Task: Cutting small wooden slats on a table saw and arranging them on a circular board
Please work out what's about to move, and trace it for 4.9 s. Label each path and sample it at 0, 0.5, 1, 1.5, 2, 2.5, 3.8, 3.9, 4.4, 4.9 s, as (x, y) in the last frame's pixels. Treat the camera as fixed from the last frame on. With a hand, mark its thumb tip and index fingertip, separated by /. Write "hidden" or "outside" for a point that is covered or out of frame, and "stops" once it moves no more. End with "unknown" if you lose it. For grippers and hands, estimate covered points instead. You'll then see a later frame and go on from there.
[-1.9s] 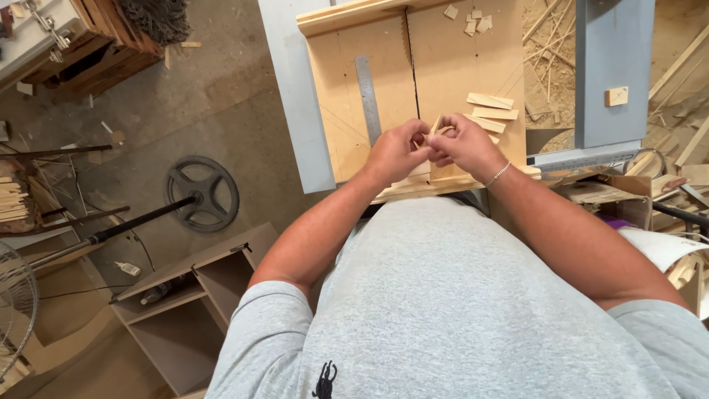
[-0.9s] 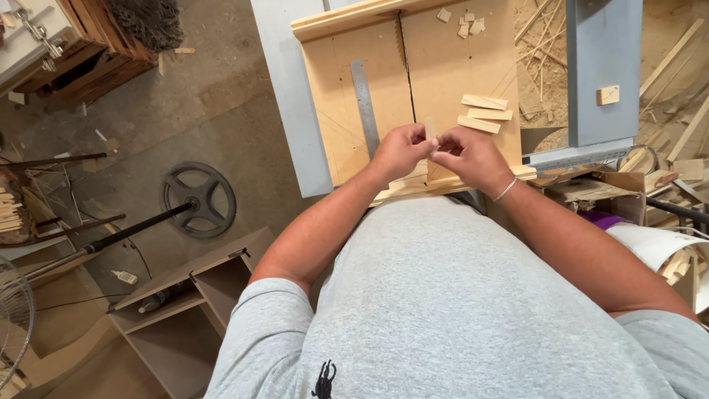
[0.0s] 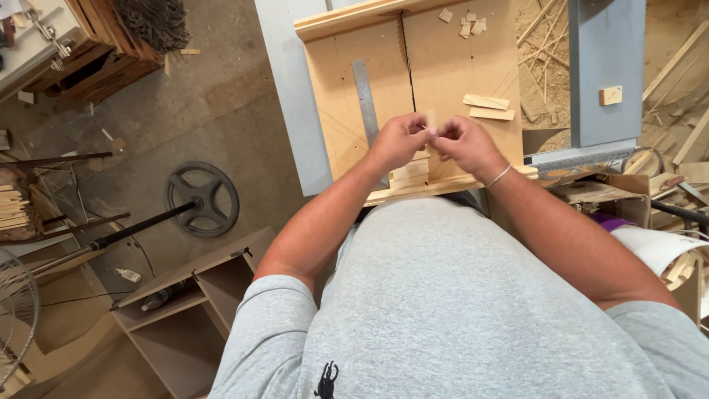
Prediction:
small wooden slat: (414, 156) (414, 156) (414, 156) (414, 156) (414, 156) (414, 156) (406, 148) (405, 150) (399, 151) (397, 159)
small wooden slat: (431, 123) (409, 133) stops
small wooden slat: (486, 102) (484, 103) (472, 116) (438, 115) (418, 111) (401, 127) stops
left hand: (431, 134)/(432, 130) (411, 130)/(407, 127) (395, 132)/(395, 130) (426, 120)/(428, 119) (410, 115)/(414, 115) (387, 119)/(380, 125) (394, 158)/(386, 156) (393, 155)/(387, 157) (376, 177)/(369, 182) (372, 181)/(368, 184)
right hand: (432, 142)/(436, 134) (488, 122)/(496, 101) (475, 123)/(487, 115) (449, 121)/(447, 113) (430, 128)/(432, 118) (430, 161)/(436, 154) (425, 150)/(431, 143) (426, 150)/(430, 144) (418, 153)/(419, 150) (420, 159)/(421, 153)

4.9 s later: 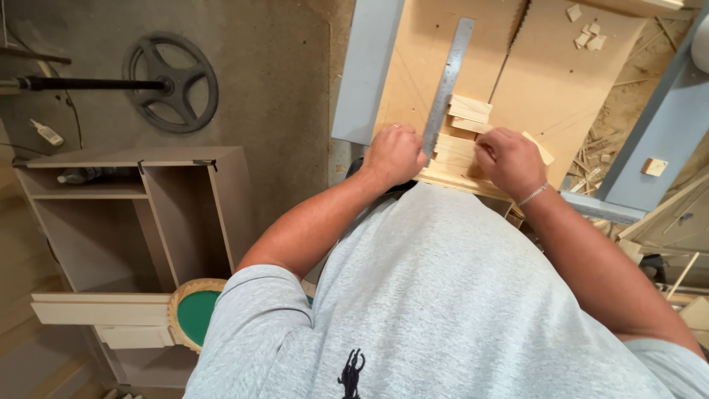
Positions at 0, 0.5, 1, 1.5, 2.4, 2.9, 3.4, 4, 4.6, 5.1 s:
small wooden slat: (472, 125) (472, 125) (472, 125) (472, 125) (472, 125) (472, 125) (472, 125) (460, 128) stops
small wooden slat: (454, 152) (454, 152) (454, 152) (456, 151) (468, 149) (465, 149) (454, 151) stops
small wooden slat: (452, 161) (452, 161) (452, 161) (458, 163) (487, 176) (460, 159) (451, 159) stops
right hand: (476, 150)/(479, 145) (466, 161)/(465, 158) (472, 160)/(467, 146) (463, 168)/(463, 165) (497, 181)/(495, 173) (471, 156)/(487, 145) (473, 149)/(472, 141) (479, 139)/(477, 133) (478, 126)/(473, 106) (470, 139)/(463, 135)

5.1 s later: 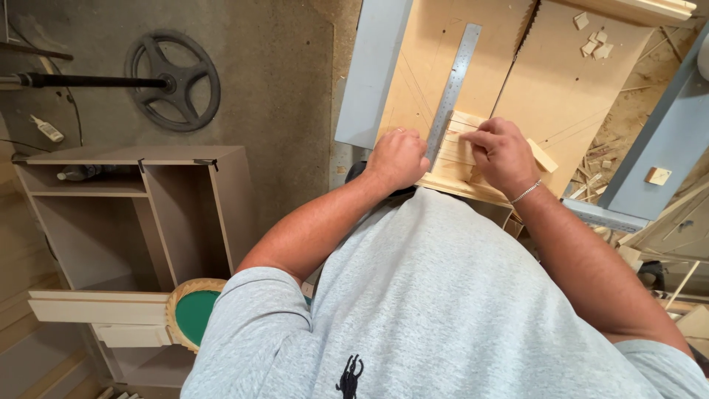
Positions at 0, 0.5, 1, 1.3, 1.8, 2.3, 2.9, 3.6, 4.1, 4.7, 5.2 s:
small wooden slat: (541, 155) (541, 154) (536, 146) (535, 139) (484, 106) (475, 113) stops
left hand: (423, 159)/(416, 159) (424, 158)/(415, 159) (480, 155)/(479, 150) (528, 150)/(531, 133) (478, 106)/(476, 105) (474, 114)/(472, 110) (459, 115)/(476, 110) (431, 128)/(443, 125) (461, 136)/(471, 130) (499, 146)/(504, 141) (488, 148)/(494, 144)
right hand: (474, 145)/(467, 140) (552, 160)/(561, 147) (534, 154)/(542, 134) (530, 145)/(538, 128) (591, 148)/(588, 143) (520, 172)/(510, 164) (490, 175)/(482, 167) (495, 159)/(491, 143) (586, 119)/(594, 96) outside outside

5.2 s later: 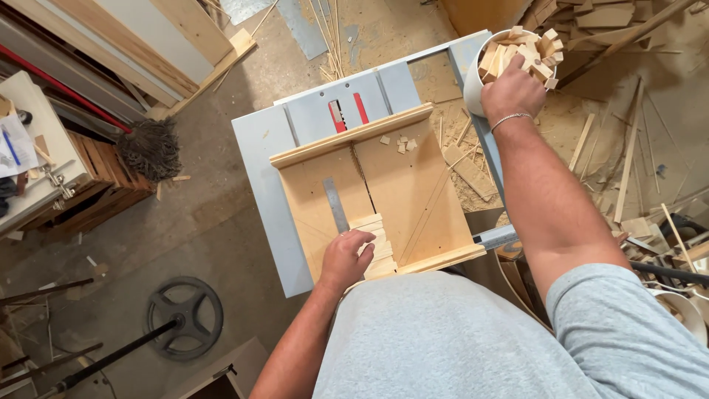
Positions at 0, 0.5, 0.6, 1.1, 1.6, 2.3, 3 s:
small wooden slat: hidden (464, 84) (424, 142) (384, 214) (374, 210) (365, 195) (364, 214)
small wooden slat: hidden hidden (448, 128) (412, 196) (419, 204) (422, 205) (406, 204)
left hand: (369, 246)/(373, 240) (357, 249)/(362, 245) (364, 242)/(364, 231) (380, 223)/(383, 218) (369, 220)/(363, 214) (359, 210)/(357, 194) (342, 201)/(343, 202)
right hand: (498, 84)/(515, 72) (472, 104)/(476, 101) (433, 154)/(435, 149) (413, 204)/(416, 209) (417, 204)/(419, 204) (427, 213)/(428, 194) (409, 208)/(415, 203)

